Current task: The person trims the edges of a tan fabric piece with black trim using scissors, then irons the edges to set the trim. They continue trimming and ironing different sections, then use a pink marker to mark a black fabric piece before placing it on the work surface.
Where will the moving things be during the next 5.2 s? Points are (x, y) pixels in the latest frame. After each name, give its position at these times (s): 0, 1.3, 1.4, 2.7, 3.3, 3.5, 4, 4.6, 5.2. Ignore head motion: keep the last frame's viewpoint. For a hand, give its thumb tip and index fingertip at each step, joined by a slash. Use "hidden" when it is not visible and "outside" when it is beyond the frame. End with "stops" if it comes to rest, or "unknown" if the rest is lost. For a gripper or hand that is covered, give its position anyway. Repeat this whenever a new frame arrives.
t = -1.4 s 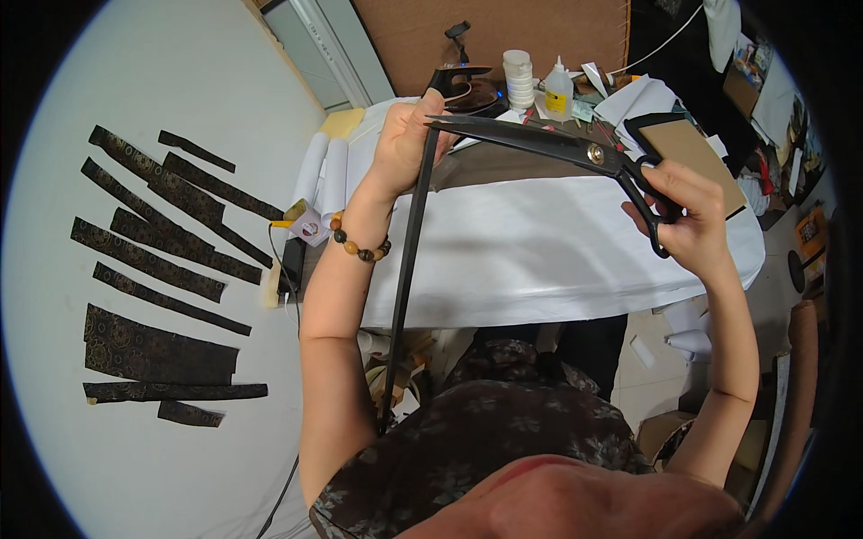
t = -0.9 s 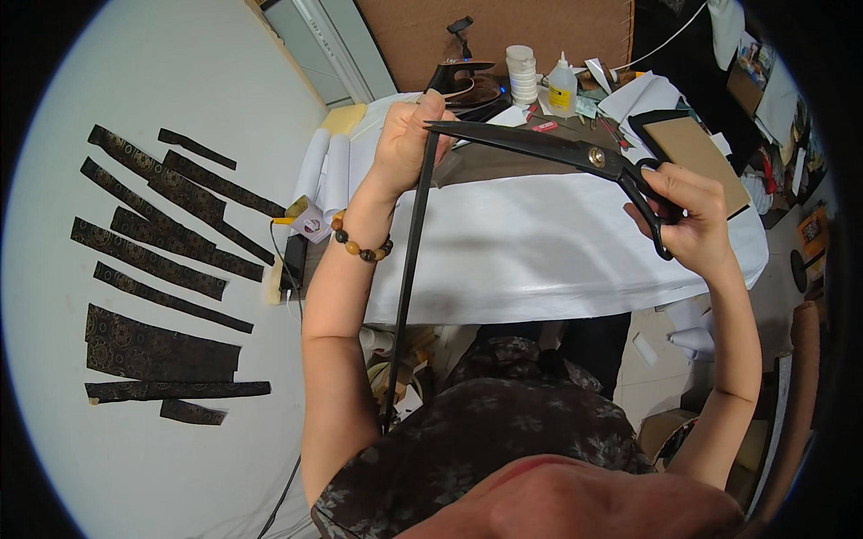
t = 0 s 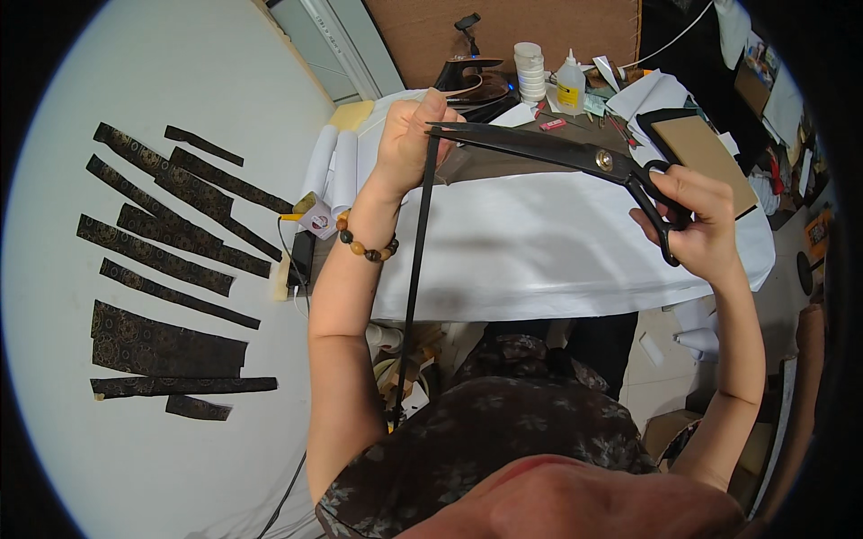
black fabric panel with tan backing: (418, 256) (386, 242) (396, 223) (413, 219) (451, 206) (459, 204) (480, 206) (483, 209) (521, 195)
large black tailor's scissors: (603, 160) (612, 111) (575, 110) (620, 114) (623, 34) (685, 56) (702, 118) (707, 112) (733, 146)
left hand: (428, 89)/(431, 156) (320, 66)/(368, 139) (268, 54)/(330, 124) (433, 32)/(411, 94) (514, 65)/(470, 107) (517, 68)/(470, 110) (507, 76)/(464, 127) (510, 92)/(470, 141) (517, 124)/(472, 175)
right hand: (642, 213)/(645, 176) (592, 166)/(604, 147) (546, 154)/(560, 143) (609, 177)/(616, 160) (564, 105)/(591, 95) (571, 111)/(610, 103) (570, 141)/(607, 129) (592, 158)/(632, 147) (584, 186)/(639, 162)

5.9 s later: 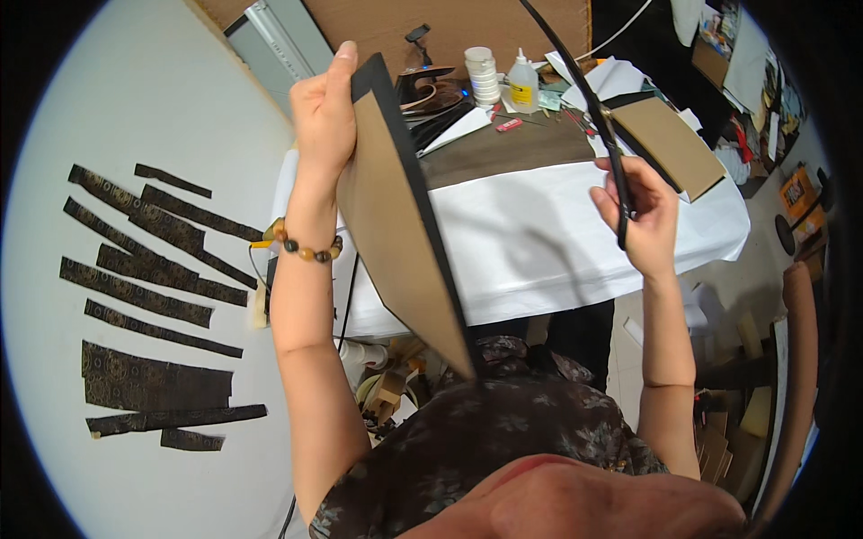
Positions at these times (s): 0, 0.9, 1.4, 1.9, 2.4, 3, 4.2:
black fabric panel with tan backing: (398, 216) (383, 246) (416, 201) (440, 206) (447, 214) (453, 212) (384, 155)
large black tailor's scissors: (601, 121) (602, 119) (558, 33) (607, 40) (629, 52) (642, 79) (557, 113)
left hand: (346, 52)/(357, 104) (416, 76)/(400, 134) (468, 57)/(440, 101) (474, 72)/(439, 121) (479, 87)/(446, 136) (471, 83)/(440, 131) (295, 78)/(309, 99)
right hand: (590, 191)/(601, 167) (638, 174)/(643, 137) (524, 94)/(541, 97) (526, 101)/(556, 93) (523, 109)/(568, 103) (526, 140)/(571, 120) (561, 150)/(564, 156)

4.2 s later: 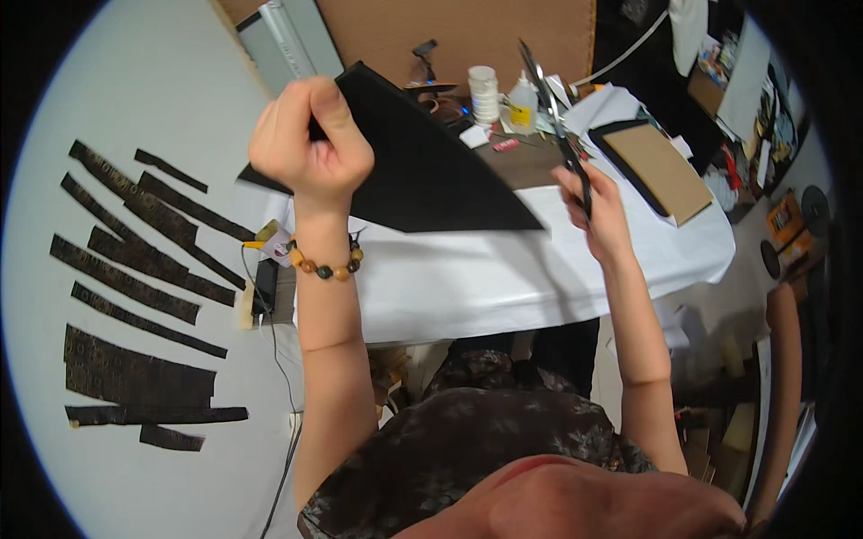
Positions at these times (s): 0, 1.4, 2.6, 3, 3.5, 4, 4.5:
black fabric panel with tan backing: (405, 162) (424, 199) (429, 201) (405, 207) (393, 271) (399, 280) (399, 280)
large black tailor's scissors: (561, 137) (495, 207) (494, 214) (531, 191) (582, 182) (596, 185) (597, 186)
left hand: (330, 75)/(338, 98) (332, 107)/(356, 126) (336, 121)/(363, 130) (323, 85)/(359, 109) (401, 113)/(416, 158) (412, 132)/(426, 173) (411, 136)/(427, 175)
right hand: (562, 173)/(564, 179) (501, 283)/(522, 239) (501, 291)/(517, 243) (530, 273)/(554, 228) (595, 244)/(617, 198) (614, 239)/(626, 195) (616, 238)/(625, 193)

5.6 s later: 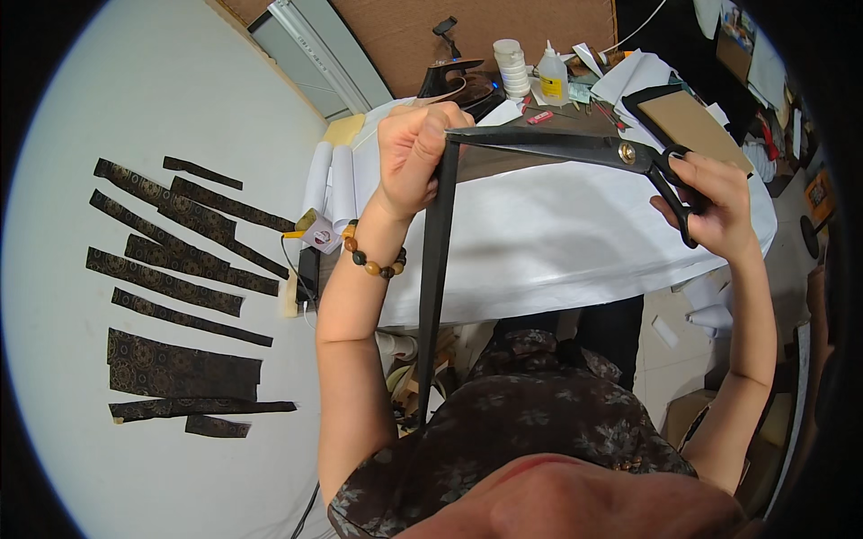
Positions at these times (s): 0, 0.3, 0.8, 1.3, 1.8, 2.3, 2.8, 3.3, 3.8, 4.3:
black fabric panel with tan backing: (434, 269) (435, 269) (435, 269) (429, 271) (420, 204) (420, 189) (427, 201) (437, 231) stops
large black tailor's scissors: (627, 154) (624, 155) (622, 151) (619, 146) (587, 181) stops
pink lighter: (541, 117) (541, 117) (541, 117) (541, 117) (541, 117) (541, 117) (556, 153) (575, 189) (562, 212) (564, 212)
left hand: (432, 121)/(453, 159) (433, 124)/(453, 160) (431, 126)/(452, 162) (426, 122)/(445, 161) (465, 120)/(445, 136) (492, 125)/(475, 137) (518, 151)/(501, 157) (536, 178)/(513, 181) (531, 190)/(505, 192) (532, 193)/(509, 195)
right hand: (660, 200)/(665, 161) (657, 209)/(657, 170) (656, 203)/(657, 162) (658, 197)/(659, 157) (614, 217)/(613, 201) (538, 130)/(537, 127) (559, 131)/(558, 174) (574, 173)/(557, 195) (557, 188)/(552, 228) (556, 193)/(548, 226)

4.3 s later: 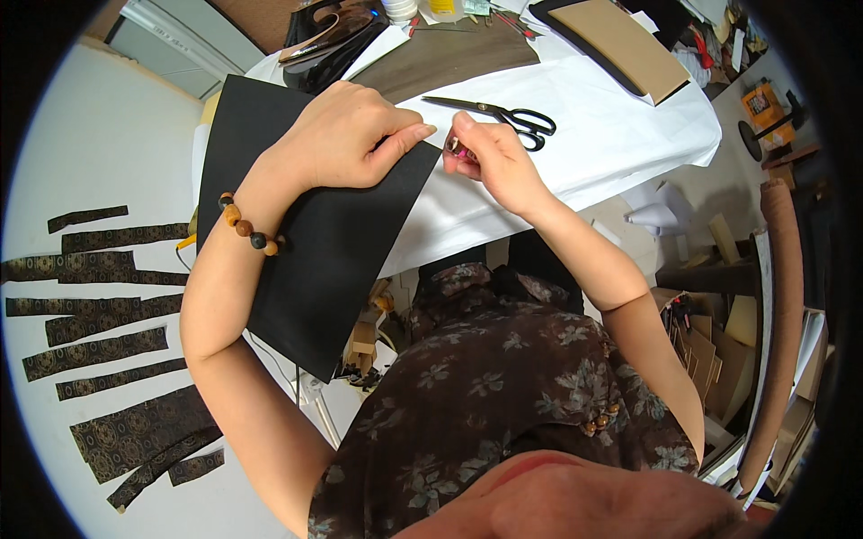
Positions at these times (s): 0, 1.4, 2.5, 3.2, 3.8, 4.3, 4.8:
black fabric panel with tan backing: (310, 216) (279, 112) (323, 117) (342, 142) (345, 144) (330, 144) (317, 141)
pink lighter: (461, 152) (460, 161) (478, 146) (482, 160) (498, 159) (496, 144) (477, 142)
left hand: (417, 131)/(389, 139) (294, 157)/(293, 135) (312, 172)/(306, 150) (308, 171)/(319, 148) (303, 173)/(327, 144) (303, 172)/(313, 144) (312, 182)/(313, 149)
right hand: (450, 123)/(448, 164) (459, 130)/(442, 178) (430, 163)/(436, 118) (421, 168)/(419, 123) (416, 145)/(415, 106) (415, 140)/(420, 103) (414, 119)/(417, 88)

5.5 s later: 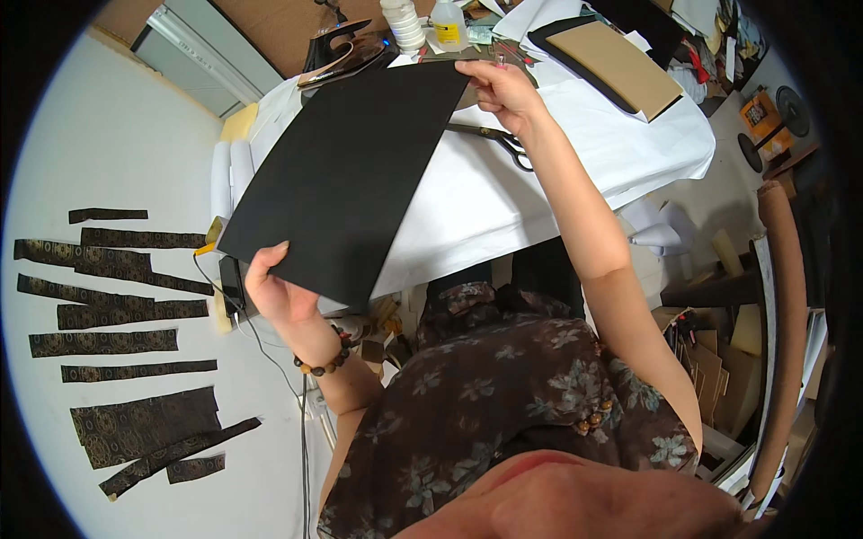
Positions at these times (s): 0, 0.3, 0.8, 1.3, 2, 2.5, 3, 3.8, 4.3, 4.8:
black fabric panel with tan backing: (351, 175) (314, 155) (306, 161) (314, 162) (306, 157) (299, 163) (302, 164) (306, 165) (326, 164) (320, 173)
pink lighter: (479, 115) (481, 105) (437, 182) (441, 179) (448, 189) (442, 194) (439, 193) (440, 193) (470, 188) (461, 157)
left hand: (273, 243)/(277, 203) (291, 289)/(296, 180) (302, 194)/(289, 174) (308, 194)/(293, 175) (298, 201)/(285, 176) (294, 204)/(277, 179) (295, 206)/(279, 182) (298, 205)/(282, 180) (305, 205)/(293, 182) (291, 201)/(286, 180)
right hand: (464, 59)/(465, 71) (429, 105)/(435, 93) (443, 137)/(431, 199) (445, 143)/(440, 203) (447, 150)/(451, 208) (441, 153)/(448, 219) (441, 150)/(446, 219) (438, 154)/(436, 219) (419, 198)/(404, 173) (398, 172)/(390, 137)

